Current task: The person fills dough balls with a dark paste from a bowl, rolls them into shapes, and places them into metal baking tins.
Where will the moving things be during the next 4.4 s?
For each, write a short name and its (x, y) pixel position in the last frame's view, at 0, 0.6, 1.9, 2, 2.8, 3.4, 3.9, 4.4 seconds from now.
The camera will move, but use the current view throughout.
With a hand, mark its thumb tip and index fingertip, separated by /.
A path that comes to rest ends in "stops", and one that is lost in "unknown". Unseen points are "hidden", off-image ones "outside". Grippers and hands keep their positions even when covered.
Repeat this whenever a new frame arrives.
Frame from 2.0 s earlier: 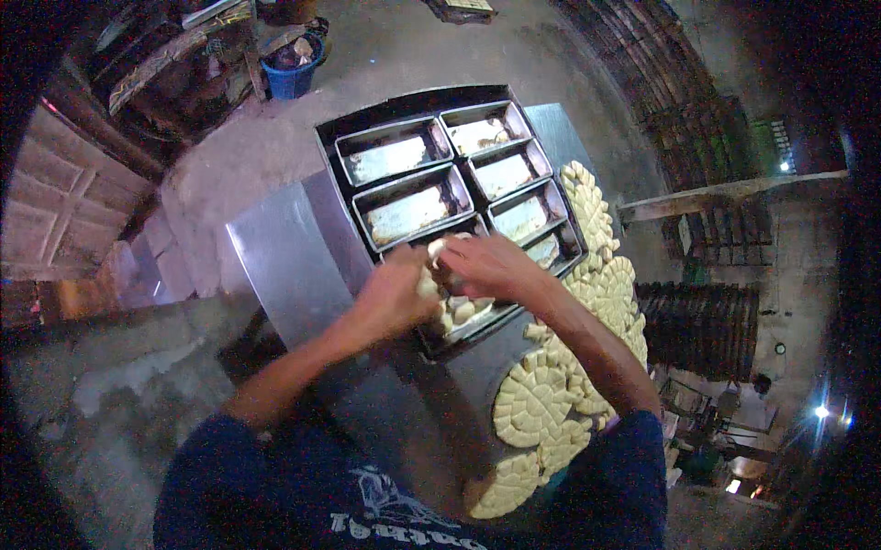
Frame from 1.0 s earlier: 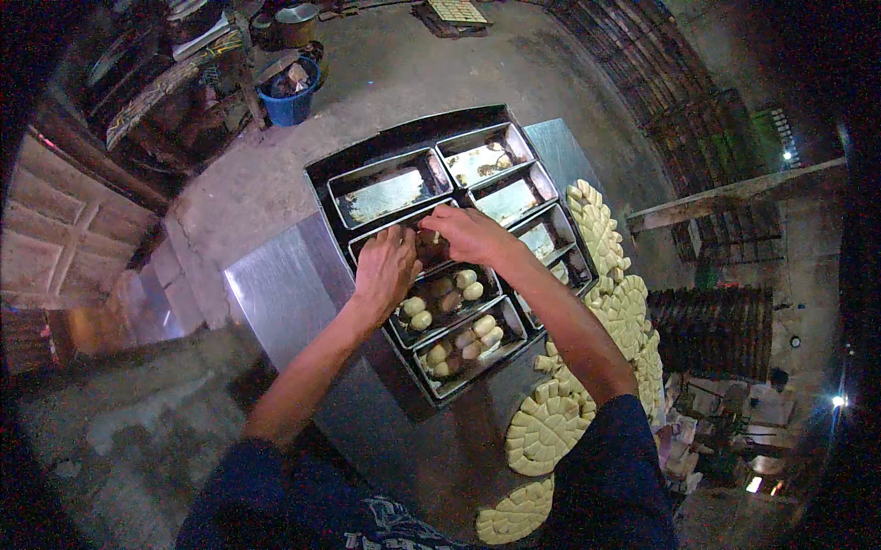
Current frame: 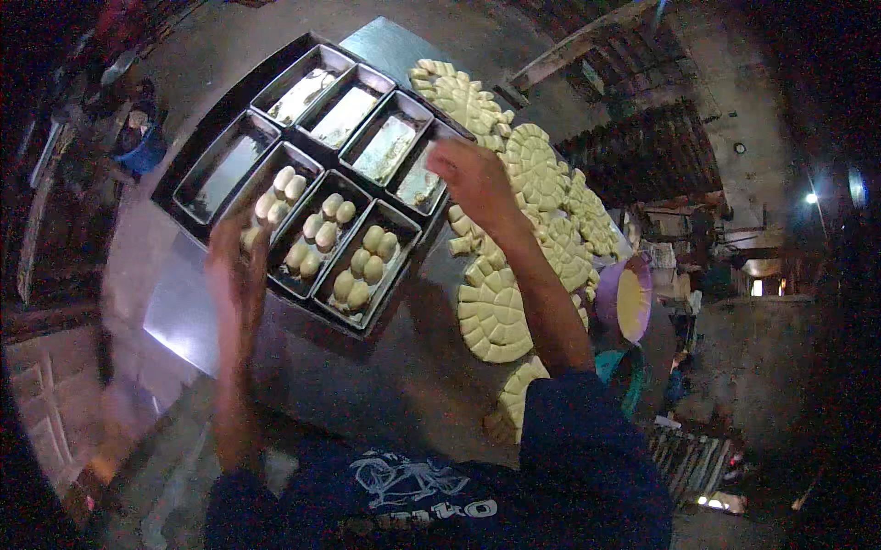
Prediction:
dough piece with dark filling: hidden hidden hidden hidden (602, 419) (585, 421) (599, 419) (578, 441)
left hand: (268, 233)/(254, 218) (387, 406)/(385, 400) (567, 462)/(581, 452) (568, 467)/(583, 458) (515, 425)/(512, 422) (498, 420)/(492, 415) (513, 432)/(508, 429) (566, 454)/(562, 444)
right hand: (442, 177)/(439, 171) (447, 261)/(449, 247) (550, 457)/(548, 443) (548, 463)/(546, 448) (600, 424)/(599, 418) (586, 425)/(581, 414) (600, 422)/(596, 411) (582, 453)/(593, 419)

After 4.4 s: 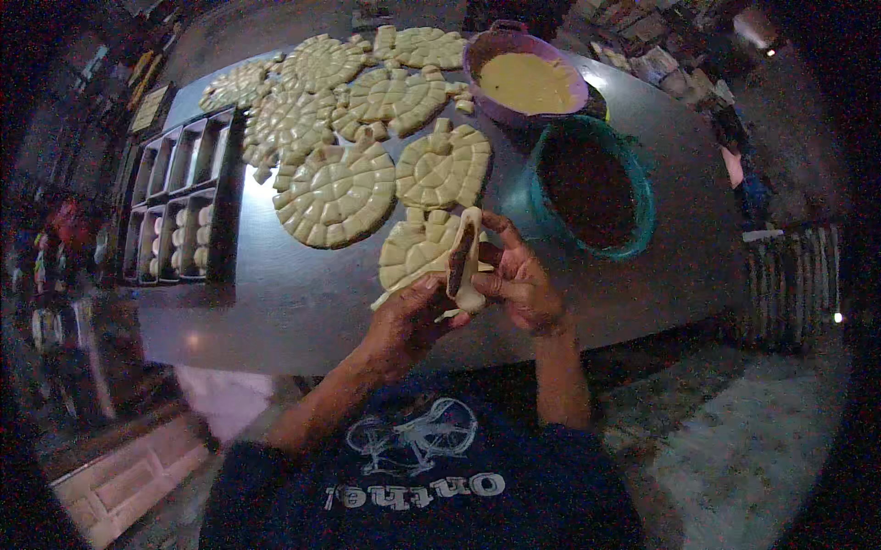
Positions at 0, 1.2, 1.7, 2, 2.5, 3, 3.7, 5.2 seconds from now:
dough piece with dark filling: (464, 261) (317, 317) (300, 300) (306, 299) (310, 299) (319, 309) (318, 321) (306, 315)
left hand: (445, 292)/(458, 280) (289, 320)/(303, 309) (279, 294)/(295, 287) (286, 309)/(293, 288) (288, 291)/(302, 283) (295, 327)/(298, 310) (293, 313)/(297, 317) (248, 320)/(241, 307)
right hand: (472, 278)/(473, 216) (333, 318)/(320, 306) (288, 321)/(274, 299) (302, 310)/(305, 292) (312, 322)/(293, 307) (316, 314)/(308, 287) (310, 318)/(314, 313) (351, 315)/(334, 301)

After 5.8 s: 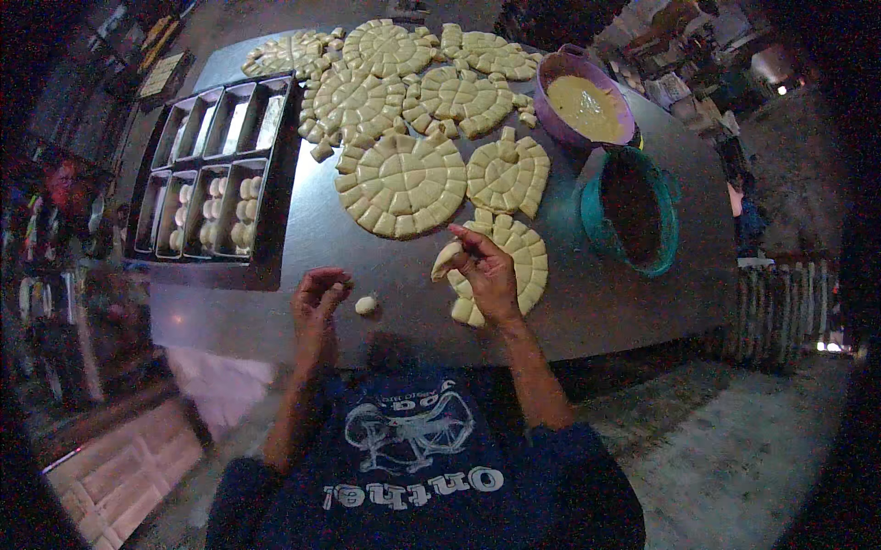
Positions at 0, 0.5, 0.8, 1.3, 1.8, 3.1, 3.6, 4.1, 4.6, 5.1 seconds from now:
dough piece with yellow filling: (446, 258) (507, 194) (539, 160) (581, 116) (560, 135) (448, 248) (416, 259) (415, 297) (411, 272) (410, 275)
left hand: (340, 285)/(337, 274) (485, 296)/(482, 276) (483, 308)/(483, 282) (391, 259)/(394, 257) (346, 264)/(350, 263) (412, 259)/(428, 259) (413, 276)/(406, 257) (403, 273)/(409, 266) (394, 279)/(399, 268) (393, 270)/(403, 261)
right hand: (452, 258)/(447, 246) (458, 282)/(435, 281) (462, 287)/(444, 280) (592, 124)/(579, 103) (573, 132)/(557, 127) (465, 259)/(471, 197) (444, 298)/(425, 285) (448, 301)/(432, 287) (412, 302)/(416, 279) (413, 308)/(409, 282)

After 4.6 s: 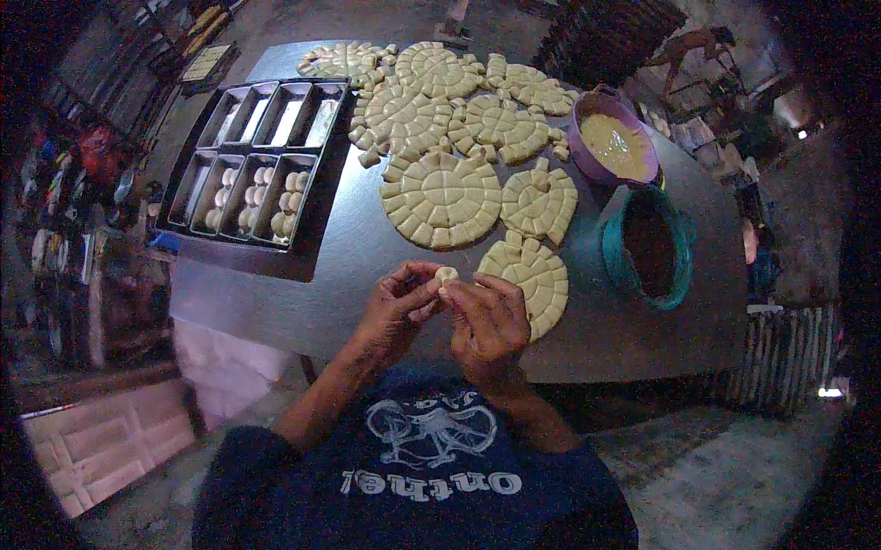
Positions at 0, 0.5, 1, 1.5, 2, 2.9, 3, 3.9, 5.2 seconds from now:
dough piece with yellow filling: (446, 278) (444, 281) (447, 301) (433, 299) (390, 300) (390, 292) stops
dough piece with dark filling: hidden hidden hidden hidden hidden hidden hidden (487, 310) (619, 292)
left hand: (434, 279)/(437, 271) (434, 270)/(442, 265) (434, 294)/(445, 294) (424, 302)/(421, 291) (394, 302)/(372, 244) (324, 296)/(317, 276) (328, 295)/(323, 275) (389, 295)/(387, 287) (537, 306)/(532, 306)
right hand: (449, 301)/(457, 279) (449, 307)/(450, 281) (450, 308)/(454, 284) (433, 301)/(433, 298) (404, 301)/(397, 287) (461, 304)/(452, 289) (494, 318)/(483, 305) (500, 302)/(493, 295) (621, 302)/(618, 289)

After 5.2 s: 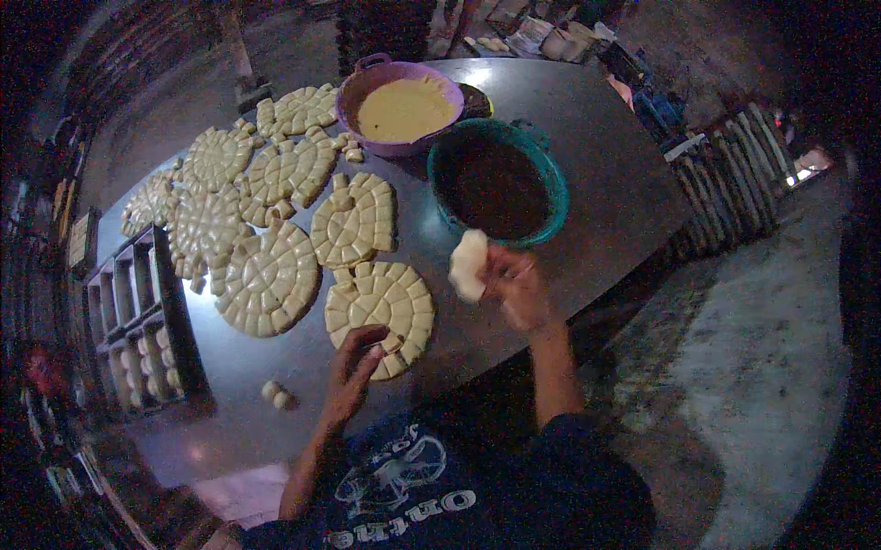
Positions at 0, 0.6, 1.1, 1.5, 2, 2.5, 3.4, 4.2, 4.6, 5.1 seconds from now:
dough piece with dark filling: (469, 265) (472, 219) (469, 217) (416, 237) (304, 356) (274, 370) (274, 389) (277, 382) (288, 393) (288, 401)
left hand: (373, 344)/(383, 337) (297, 386)/(300, 383) (314, 372)/(316, 370) (334, 356)/(349, 347) (284, 373)/(302, 365) (279, 383)/(270, 366) (258, 376)/(274, 371) (267, 373)/(279, 364) (274, 394)/(286, 388) (290, 406)/(293, 401)
right hand: (476, 275)/(468, 262) (468, 217)/(457, 213) (467, 215)/(458, 211) (427, 242)/(407, 208) (318, 366)/(306, 309) (314, 389)/(292, 384) (289, 399)/(257, 386) (296, 396)/(277, 387) (301, 395)/(279, 379) (293, 402)/(292, 396)

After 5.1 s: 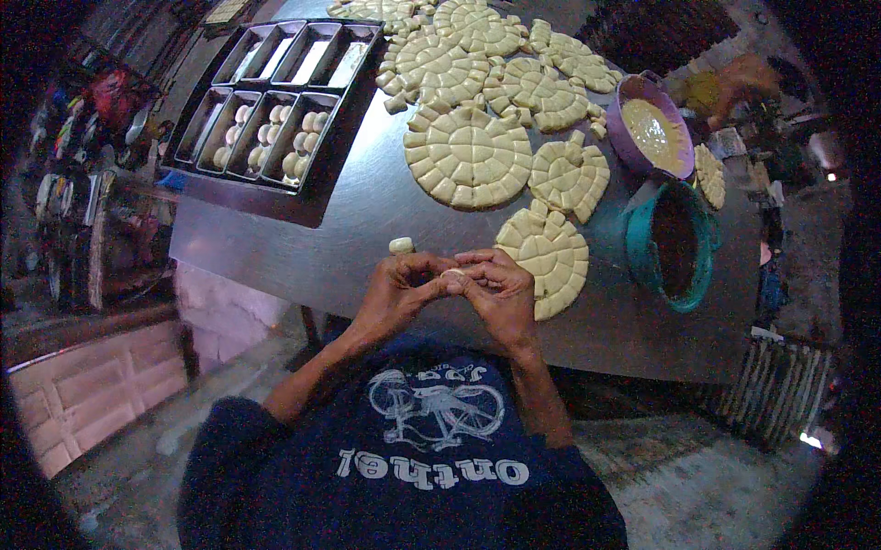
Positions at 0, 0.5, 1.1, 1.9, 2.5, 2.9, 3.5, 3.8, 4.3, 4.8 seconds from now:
dough piece with dark filling: (453, 275) (436, 305) (420, 290) (428, 261) stops
pale dough piece: hidden hidden hidden hidden (551, 208) (579, 204) (594, 240) (601, 257) (623, 141) (623, 147)
left hand: (455, 281)/(454, 278) (427, 292)/(424, 274) (400, 281)/(386, 226) (337, 250)/(333, 227) (354, 241)/(350, 220) (414, 227)/(413, 213) (578, 336)/(580, 316) (571, 278)/(574, 259) (379, 258)/(380, 257) (419, 247)/(421, 249)
right hand: (453, 279)/(454, 272) (442, 299)/(440, 300) (432, 295)/(426, 281) (515, 233)/(514, 228) (552, 198)/(559, 197) (596, 204)/(592, 187) (566, 322)/(547, 274) (607, 269)/(596, 241) (630, 142)/(618, 128) (624, 145)/(611, 135)

